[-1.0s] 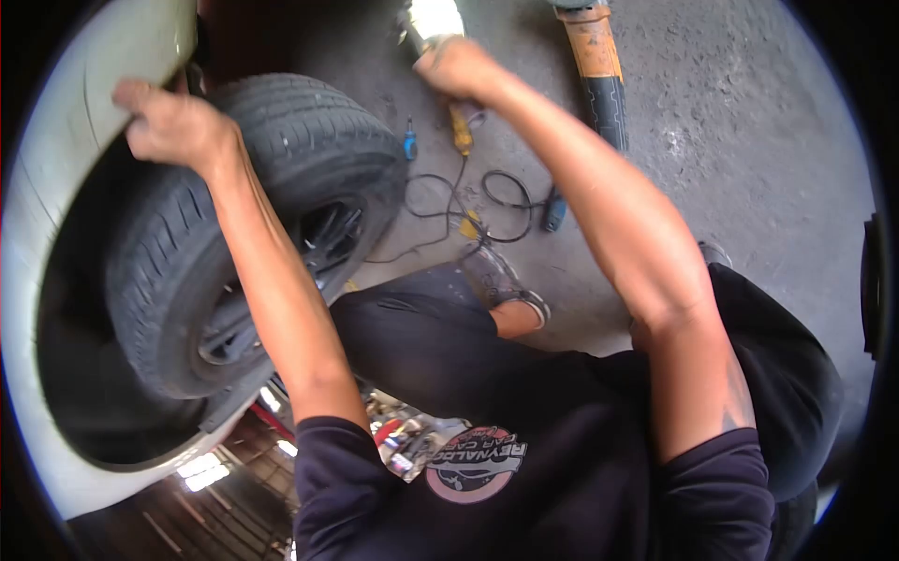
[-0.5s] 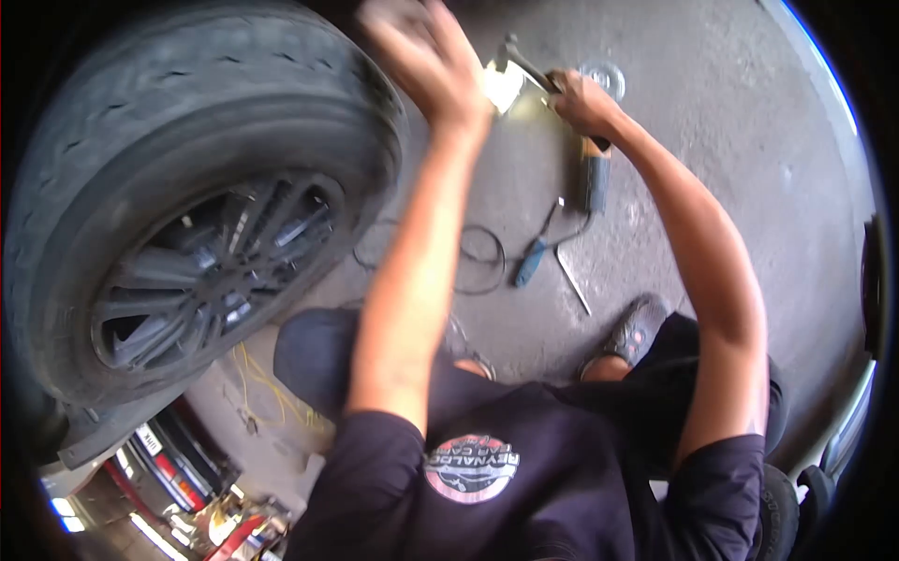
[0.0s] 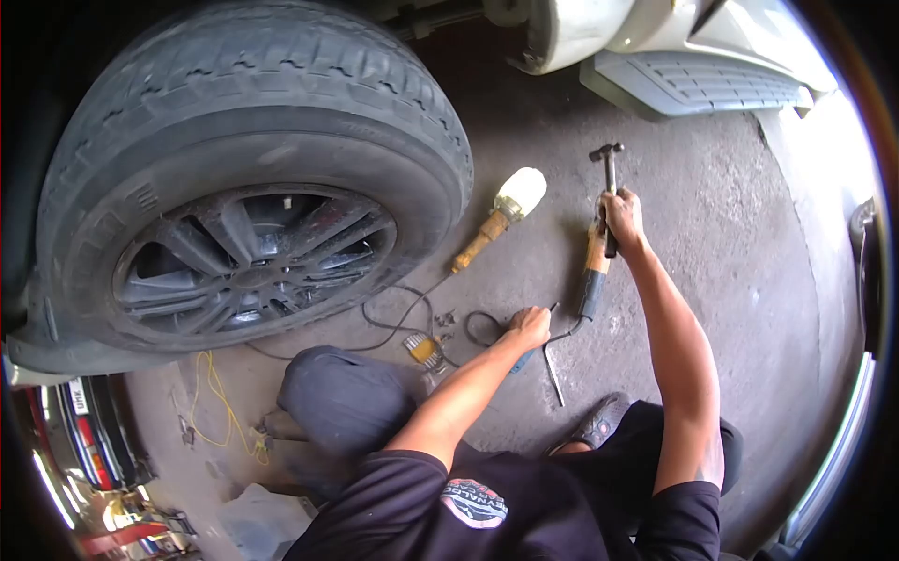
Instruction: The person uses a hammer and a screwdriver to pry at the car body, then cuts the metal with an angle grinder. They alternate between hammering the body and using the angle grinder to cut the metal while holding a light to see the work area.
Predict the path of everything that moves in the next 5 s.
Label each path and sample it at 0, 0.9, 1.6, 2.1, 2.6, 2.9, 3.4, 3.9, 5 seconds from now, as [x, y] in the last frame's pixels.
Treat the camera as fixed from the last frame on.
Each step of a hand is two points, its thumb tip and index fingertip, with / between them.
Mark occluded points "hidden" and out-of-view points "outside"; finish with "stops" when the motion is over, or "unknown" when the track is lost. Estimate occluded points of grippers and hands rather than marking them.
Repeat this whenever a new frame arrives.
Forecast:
ball-peen hammer: [611, 189] [586, 108] [525, 41] [631, 75] [646, 83] [637, 83] [565, 112] [567, 164] [678, 187]
blue-handled screwdriver: [525, 355] [518, 113] [498, 77] [469, 72] [457, 47] [457, 45] [497, 59] [461, 55] [679, 258]
left hand: [542, 331]/[541, 324] [518, 108]/[530, 102] [527, 98]/[503, 62] [504, 64]/[482, 58] [501, 43]/[472, 38] [498, 44]/[474, 37] [521, 65]/[505, 48] [498, 51]/[472, 43] [684, 291]/[708, 239]
right hand: [605, 193]/[606, 200] [595, 181]/[606, 153] [525, 101]/[543, 77] [622, 150]/[632, 119] [639, 161]/[655, 110] [634, 164]/[652, 108] [593, 168]/[574, 90] [604, 209]/[585, 134] [675, 229]/[669, 209]

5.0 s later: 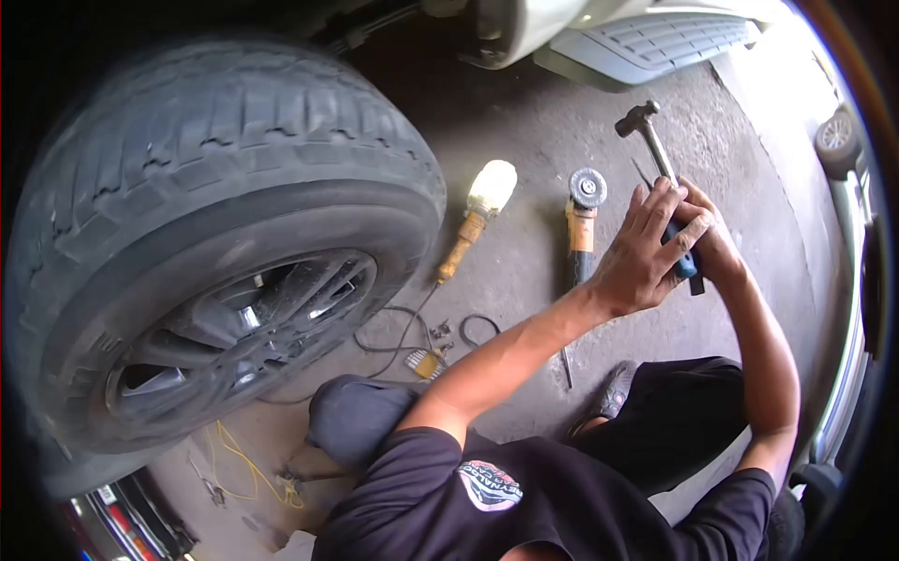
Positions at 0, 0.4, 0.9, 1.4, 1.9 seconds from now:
ball-peen hammer: [664, 168] [648, 258] [543, 264] [500, 292] [500, 292]
blue-handled screwdriver: [674, 241] [622, 265] [572, 286] [537, 300] [564, 284]
left hand: [683, 273]/[705, 223] [622, 276]/[640, 239] [269, 67]/[258, 11] [328, 98]/[308, 59] [315, 107]/[301, 72]
right hand: [666, 211]/[655, 189] [663, 280]/[660, 259] [563, 282]/[557, 265] [541, 301]/[532, 285] [556, 264]/[546, 261]

